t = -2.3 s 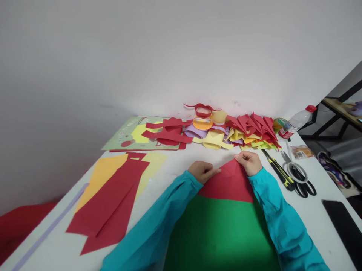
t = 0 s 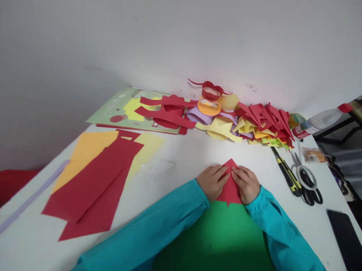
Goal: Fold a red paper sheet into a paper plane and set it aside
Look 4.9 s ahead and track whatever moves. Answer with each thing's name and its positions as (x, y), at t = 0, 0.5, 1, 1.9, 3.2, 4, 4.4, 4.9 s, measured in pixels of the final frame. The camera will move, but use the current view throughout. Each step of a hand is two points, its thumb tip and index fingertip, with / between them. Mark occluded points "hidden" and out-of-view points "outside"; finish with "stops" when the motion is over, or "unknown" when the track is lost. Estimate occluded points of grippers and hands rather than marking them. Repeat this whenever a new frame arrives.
left hand: (225, 183)/(231, 175) (227, 187)/(231, 177) (227, 187)/(231, 176) (226, 176)/(232, 163) (230, 173)/(231, 162) (229, 169)/(231, 161) (229, 169)/(232, 166) (219, 177)/(224, 174)
right hand: (237, 182)/(229, 172) (230, 183)/(228, 171) (233, 170)/(231, 159) (229, 180)/(228, 170) (232, 188)/(227, 183) (229, 186)/(226, 178) (229, 185)/(227, 179) (231, 183)/(228, 181)

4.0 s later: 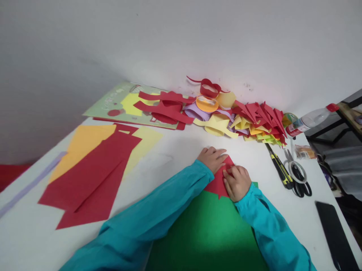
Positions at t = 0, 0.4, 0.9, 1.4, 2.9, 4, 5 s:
left hand: (225, 163)/(227, 156) (225, 163)/(228, 161) (215, 170)/(220, 168) (216, 175)/(223, 171) (203, 181)/(214, 174) (215, 180)/(221, 169) (219, 186)/(223, 170)

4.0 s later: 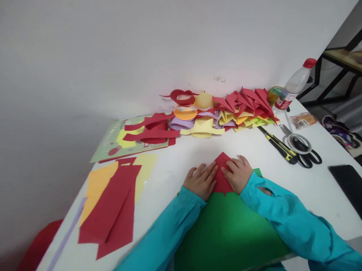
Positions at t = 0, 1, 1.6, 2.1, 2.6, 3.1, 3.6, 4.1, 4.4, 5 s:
red folded paper sheet: (221, 178) (222, 176) (223, 175) (226, 175) (226, 175) (228, 174) (223, 175) (218, 176) (219, 177) (228, 186)
left hand: (215, 179)/(218, 167) (220, 183)/(220, 167) (222, 181)/(222, 165) (222, 181)/(223, 166) (222, 181)/(222, 166) (221, 180)/(221, 166) (220, 181)/(220, 166) (205, 188)/(206, 179) (207, 177)/(208, 166) (218, 177)/(220, 167)
right hand: (224, 172)/(222, 169) (226, 173)/(223, 166) (224, 176)/(224, 169) (232, 166)/(232, 163) (232, 170)/(233, 172) (250, 174)/(249, 175) (227, 173)/(223, 163) (226, 168)/(223, 165) (228, 166)/(225, 155) (228, 169)/(224, 165)

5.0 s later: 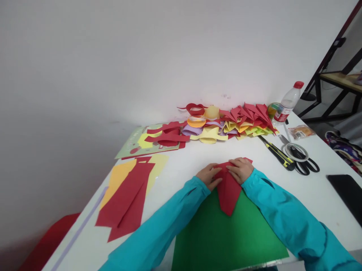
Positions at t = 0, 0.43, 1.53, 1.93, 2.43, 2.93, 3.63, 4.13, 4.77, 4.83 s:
red folded paper sheet: (228, 187) (229, 191) (214, 198) (217, 196) (218, 195) (219, 194) (223, 193) stops
left hand: (220, 178)/(222, 169) (219, 177)/(222, 175) (208, 171)/(214, 171) (210, 170)/(215, 167) (211, 173)/(213, 165) (214, 177)/(216, 165) (219, 183)/(221, 167) (221, 186)/(223, 169) stops
right hand: (229, 170)/(226, 168) (228, 177)/(226, 173) (218, 182)/(219, 178) (218, 180)/(224, 178) (221, 174)/(221, 176) (221, 173)/(221, 176) (224, 179)/(222, 174) (224, 180)/(223, 165) (223, 180)/(223, 168) (223, 180)/(223, 168)

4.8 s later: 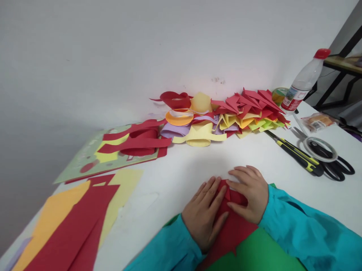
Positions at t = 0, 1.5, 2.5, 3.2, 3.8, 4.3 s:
left hand: (224, 212)/(228, 187) (221, 213)/(228, 193) (220, 213)/(218, 189) (222, 209)/(217, 185) (228, 213)/(222, 186) (230, 218)/(221, 187)
right hand: (229, 203)/(225, 184) (235, 195)/(222, 190) (234, 196)/(219, 192) (233, 197)/(219, 192) (229, 201)/(214, 188) (230, 207)/(222, 190)

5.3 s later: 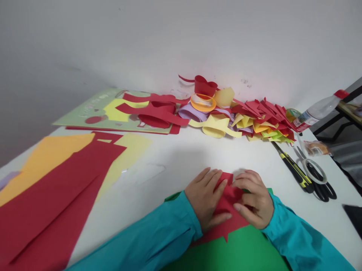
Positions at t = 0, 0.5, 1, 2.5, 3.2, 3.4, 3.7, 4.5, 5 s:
red folded paper sheet: (228, 207) (230, 209) (230, 210) (219, 218) (212, 220) (197, 205) (207, 208) (208, 205) (205, 212)
left hand: (230, 215)/(227, 183) (227, 229)/(232, 189) (224, 225)/(231, 191) (225, 198)/(224, 183) (224, 189)/(216, 174) (216, 167)/(209, 168) (228, 157)/(221, 168) (222, 159)/(217, 164) (223, 166)/(209, 164)
right hand: (235, 202)/(236, 206) (238, 182)/(231, 174) (235, 186)/(231, 176) (230, 192)/(227, 186) (219, 178)/(221, 178) (214, 163)/(217, 169) (232, 163)/(230, 176) (226, 164)/(230, 176) (212, 177)/(220, 178)

